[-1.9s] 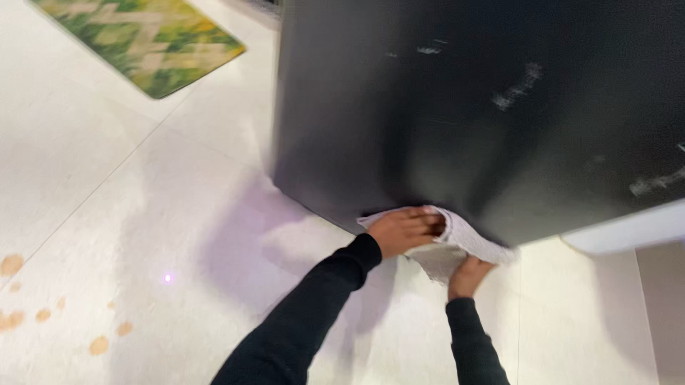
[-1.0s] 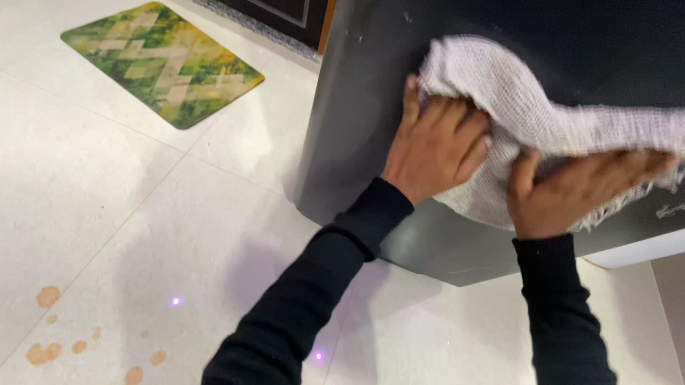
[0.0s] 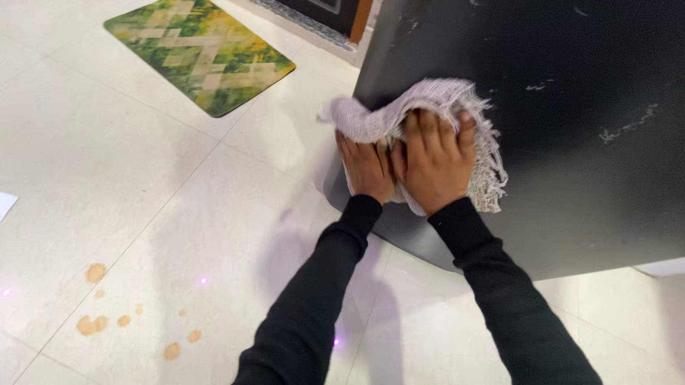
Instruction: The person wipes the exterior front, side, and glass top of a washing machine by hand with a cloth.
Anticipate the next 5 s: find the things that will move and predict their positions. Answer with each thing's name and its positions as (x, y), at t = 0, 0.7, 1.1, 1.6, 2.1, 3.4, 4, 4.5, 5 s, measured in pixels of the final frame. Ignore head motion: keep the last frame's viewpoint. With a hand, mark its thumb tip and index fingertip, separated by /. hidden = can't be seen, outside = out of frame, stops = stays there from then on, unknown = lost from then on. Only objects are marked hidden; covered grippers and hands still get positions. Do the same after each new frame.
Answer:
off-white woven cleaning cloth: (417, 123) (355, 187) (357, 193) (392, 219) (450, 243) (561, 187) outside (556, 141) (582, 158)
left hand: (386, 140)/(361, 117) (335, 195)/(324, 191) (338, 198)/(337, 195) (377, 224)/(396, 219) (436, 245)/(456, 243) (579, 214)/(547, 180) (645, 120)/(643, 65) (537, 157)/(531, 119) (571, 180)/(563, 120)
right hand: (398, 137)/(414, 111) (358, 212)/(348, 190) (363, 219)/(354, 199) (396, 241)/(386, 223) (461, 267)/(450, 250) (553, 208)/(565, 188) outside (567, 175)/(599, 147) (586, 188)/(622, 177)

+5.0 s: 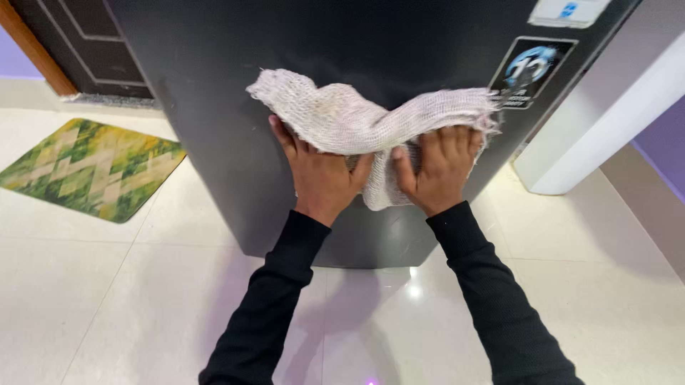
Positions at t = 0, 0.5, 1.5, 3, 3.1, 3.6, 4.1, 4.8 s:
off-white woven cleaning cloth: (377, 128) (430, 124) outside outside outside outside outside outside
left hand: (374, 148)/(341, 108) (415, 149)/(394, 115) outside (590, 11)/outside outside outside outside outside
right hand: (396, 148)/(419, 128) (451, 129)/(499, 100) outside outside outside outside outside outside

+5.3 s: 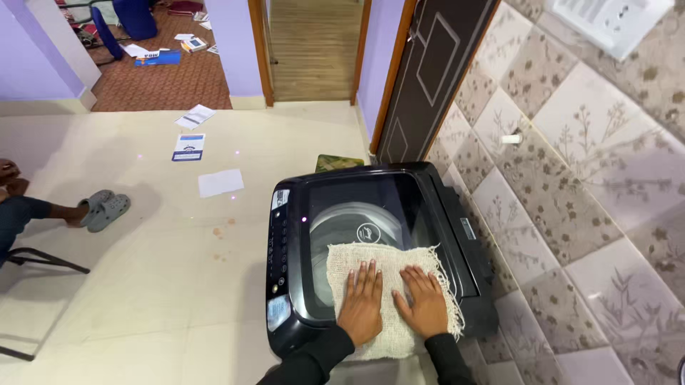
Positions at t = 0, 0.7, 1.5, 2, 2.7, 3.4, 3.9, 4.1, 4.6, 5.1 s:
off-white woven cleaning cloth: (390, 294) (400, 300) (371, 293) (347, 304) (379, 316) (432, 304) (432, 298) (434, 297) (440, 292) (439, 284)
left hand: (375, 310)/(375, 273) (393, 320)/(386, 279) (364, 330)/(362, 284) (351, 351)/(341, 310) (373, 361)/(373, 316) (425, 345)/(430, 296) (427, 335)/(433, 289) (428, 334)/(436, 287) (444, 324)/(444, 276) (452, 308)/(443, 262)
right hand: (396, 293)/(403, 271) (410, 295)/(431, 271) (384, 305)/(403, 287) (355, 317)/(366, 294) (391, 332)/(400, 306) (445, 308)/(466, 289) (450, 296)/(473, 285) (454, 293)/(477, 281) (458, 275)/(481, 265) (452, 259)/(463, 242)

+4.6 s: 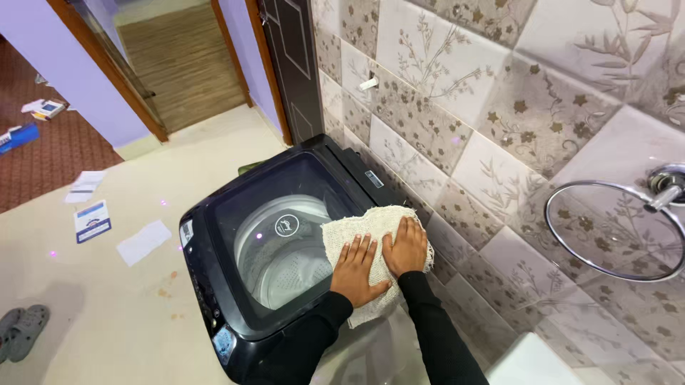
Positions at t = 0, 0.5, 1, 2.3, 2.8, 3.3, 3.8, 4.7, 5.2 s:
off-white woven cleaning cloth: (377, 255) (375, 247) (371, 231) (378, 253) (363, 262) (324, 289) (291, 315) (282, 324) (292, 326)
left hand: (388, 282)/(373, 239) (389, 264)/(369, 226) (386, 239)/(360, 206) (385, 303)/(383, 253) (365, 312)/(354, 261) (328, 344)/(315, 290) (295, 369)/(282, 315) (297, 366)/(273, 323) (301, 361)/(277, 322)
right hand: (388, 233)/(405, 215) (380, 220)/(385, 201) (371, 205)/(378, 186) (397, 248)/(416, 231) (379, 266)/(402, 247) (342, 294)/(363, 270) (303, 327)/(317, 296) (303, 327)/(307, 302) (309, 317)/(312, 298)

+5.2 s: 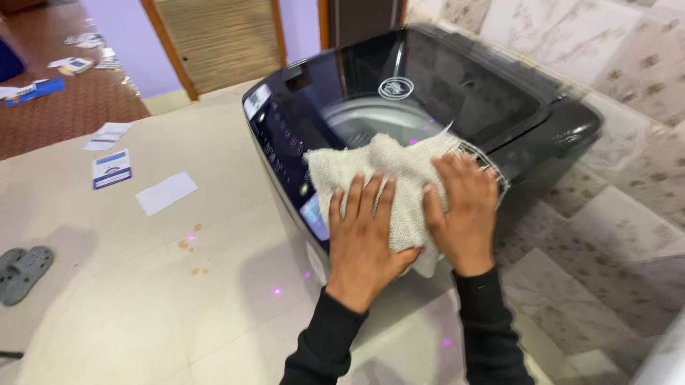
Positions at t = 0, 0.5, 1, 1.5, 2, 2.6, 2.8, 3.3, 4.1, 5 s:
off-white woven cleaning cloth: (405, 198) (391, 208) (399, 202) (500, 161) (537, 122) (497, 172) (459, 195) (399, 228) (515, 161) (483, 224)
left hand: (417, 250)/(391, 180) (397, 234)/(377, 179) (409, 229)/(390, 189) (488, 195)/(504, 139) (515, 175)/(561, 121) (478, 223)/(502, 183) (445, 239)/(458, 208) (407, 263)/(387, 242) (497, 205)/(508, 173) (462, 258)/(470, 236)
right hand: (429, 186)/(435, 159) (415, 174)/(419, 155) (426, 199)/(430, 164) (524, 154)/(544, 118) (565, 109)/(602, 89) (513, 170)/(553, 147) (479, 192)/(521, 162) (420, 225)/(449, 188) (536, 152)/(551, 130) (490, 215)/(504, 204)

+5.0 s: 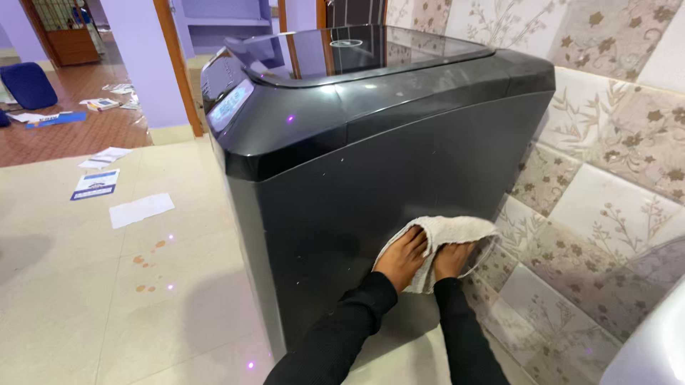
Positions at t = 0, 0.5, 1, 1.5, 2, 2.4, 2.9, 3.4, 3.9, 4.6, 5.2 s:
off-white woven cleaning cloth: (441, 237) (403, 266) (360, 285) (327, 321) (334, 353) (341, 367) (374, 337) (431, 259) (467, 233) (453, 287) (410, 329)
left hand: (415, 265)/(424, 242) (379, 298)/(382, 283) (347, 317)/(349, 294) (323, 341)/(315, 332) outside/(324, 370) outside/(334, 381) (366, 367)/(367, 357) (416, 290)/(415, 280) (448, 261)/(455, 239) (432, 313)/(440, 295) (400, 354)/(400, 345)
right hand: (451, 235)/(465, 225) (410, 263)/(428, 251) (363, 286)/(387, 266) (340, 320)/(359, 298) (330, 354)/(347, 333) (343, 355)/(359, 344) (385, 320)/(390, 313) (470, 247)/(457, 234) (471, 230)/(469, 222) (446, 285)/(443, 276) (417, 307)/(403, 304)

